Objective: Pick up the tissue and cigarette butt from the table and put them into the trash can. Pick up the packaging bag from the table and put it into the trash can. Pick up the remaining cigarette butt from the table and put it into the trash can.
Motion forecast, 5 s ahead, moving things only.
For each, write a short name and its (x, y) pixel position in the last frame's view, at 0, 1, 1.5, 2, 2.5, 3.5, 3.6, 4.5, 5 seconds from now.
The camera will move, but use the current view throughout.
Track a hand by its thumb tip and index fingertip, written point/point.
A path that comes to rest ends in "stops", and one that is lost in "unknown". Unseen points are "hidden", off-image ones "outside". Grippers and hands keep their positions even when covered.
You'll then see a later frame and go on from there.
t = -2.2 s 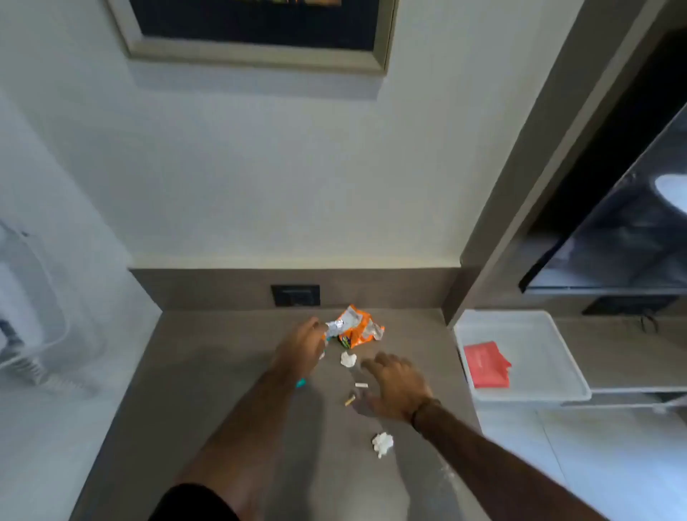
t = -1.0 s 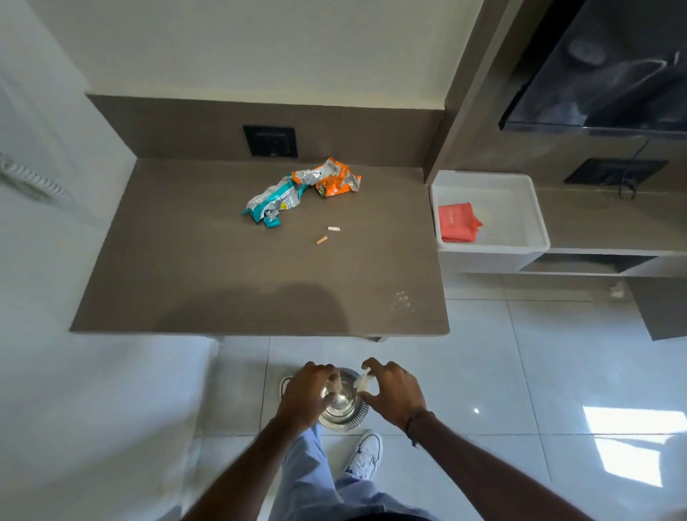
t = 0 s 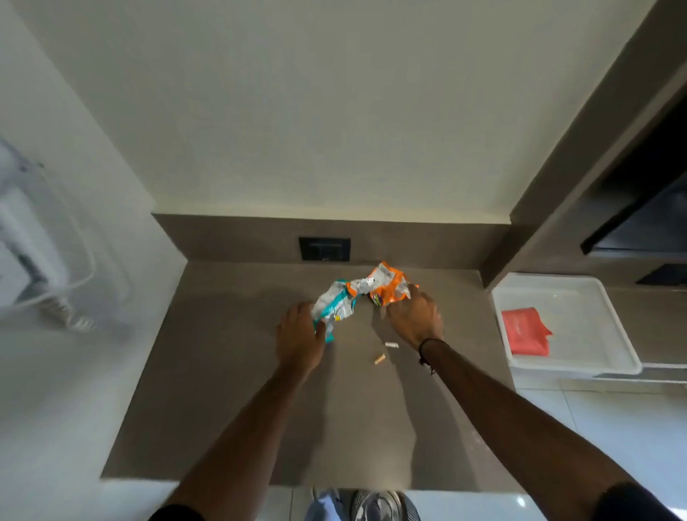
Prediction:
orange snack bag: (383, 285) (403, 356) (415, 520) (377, 502) (373, 508) stops
teal snack bag: (333, 306) (385, 367) outside (371, 515) outside stops
orange cigarette butt: (379, 359) (379, 359) (379, 359) (379, 359) (379, 359) (399, 384) (404, 393) hidden hidden
white cigarette butt: (392, 345) (392, 345) (392, 345) (392, 345) (392, 345) (424, 405) (435, 422) hidden hidden
left hand: (323, 321)/(314, 309) (395, 398)/(402, 375) (368, 430)/(345, 398) (365, 426)/(346, 392) (368, 430)/(345, 396) (392, 381)/(405, 374) (394, 390)/(409, 384) outside (467, 427)/(466, 401)
right hand: (390, 302)/(404, 288) (385, 362)/(386, 361) outside outside/(401, 519) (414, 514)/(410, 514) (432, 414)/(428, 411) (441, 429)/(437, 426) outside (529, 442)/(527, 439)

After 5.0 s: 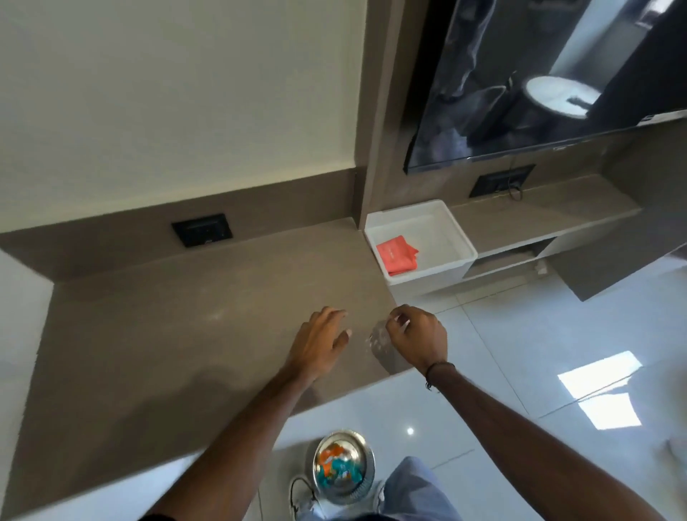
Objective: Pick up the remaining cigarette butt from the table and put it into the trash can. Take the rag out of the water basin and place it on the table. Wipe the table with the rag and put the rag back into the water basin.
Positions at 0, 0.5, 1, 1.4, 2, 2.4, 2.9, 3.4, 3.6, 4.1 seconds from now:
orange snack bag: (331, 458) (331, 458) (331, 458) (331, 458) (331, 458) (331, 458) (331, 459) (323, 496) (311, 472) (298, 478)
teal snack bag: (342, 472) (342, 472) (342, 472) (342, 472) (342, 472) (342, 472) (346, 473) (340, 520) (327, 494) (314, 498)
folded red rag: (397, 255) (397, 255) (397, 256) (363, 304) (357, 310) (357, 310) (357, 310) (357, 310) (357, 310) (348, 302)
round metal trash can: (343, 467) (343, 467) (343, 467) (343, 467) (343, 467) (343, 467) (345, 470) (341, 506) (332, 482) (320, 489)
left hand: (348, 329)/(346, 312) (386, 252)/(386, 246) (393, 246)/(394, 231) (352, 293)/(353, 280) (351, 422)/(357, 419) (323, 461)/(315, 457) (316, 474)/(314, 470) (300, 514)/(301, 509) (291, 489)/(290, 488) (280, 500)/(278, 493)
right hand: (392, 321)/(392, 321) (413, 250)/(424, 244) (404, 252)/(404, 249) (371, 293)/(375, 289) (387, 406)/(391, 415) (370, 452)/(378, 447) (376, 462)/(375, 462) (371, 465)/(375, 453) (364, 385)/(364, 375) (359, 320)/(342, 294)

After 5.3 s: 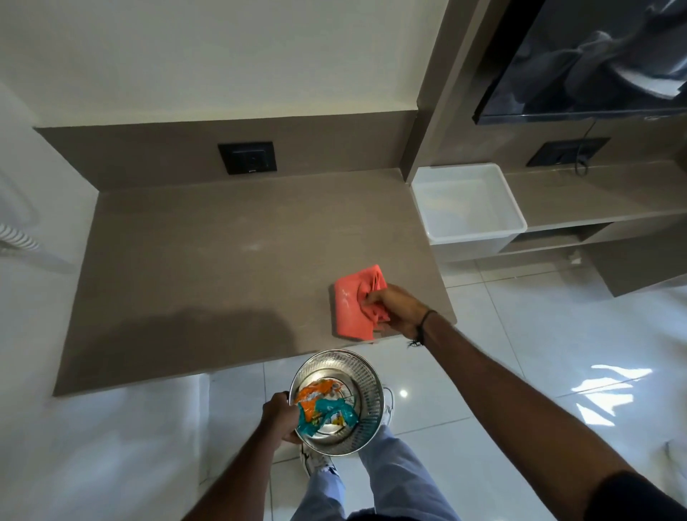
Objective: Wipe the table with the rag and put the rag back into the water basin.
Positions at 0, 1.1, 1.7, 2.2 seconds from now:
orange snack bag: (316, 394) (343, 405) (356, 417) (356, 417)
teal snack bag: (331, 414) (353, 416) (366, 431) (366, 431)
round metal trash can: (336, 402) (354, 426) (364, 432) (364, 432)
left hand: (298, 411)/(296, 405) (344, 428)/(345, 426) (351, 430)/(349, 424) (342, 316)/(339, 310)
right hand: (366, 308)/(363, 298) (375, 424)/(377, 416) (385, 421)/(381, 418) (381, 310)/(396, 301)

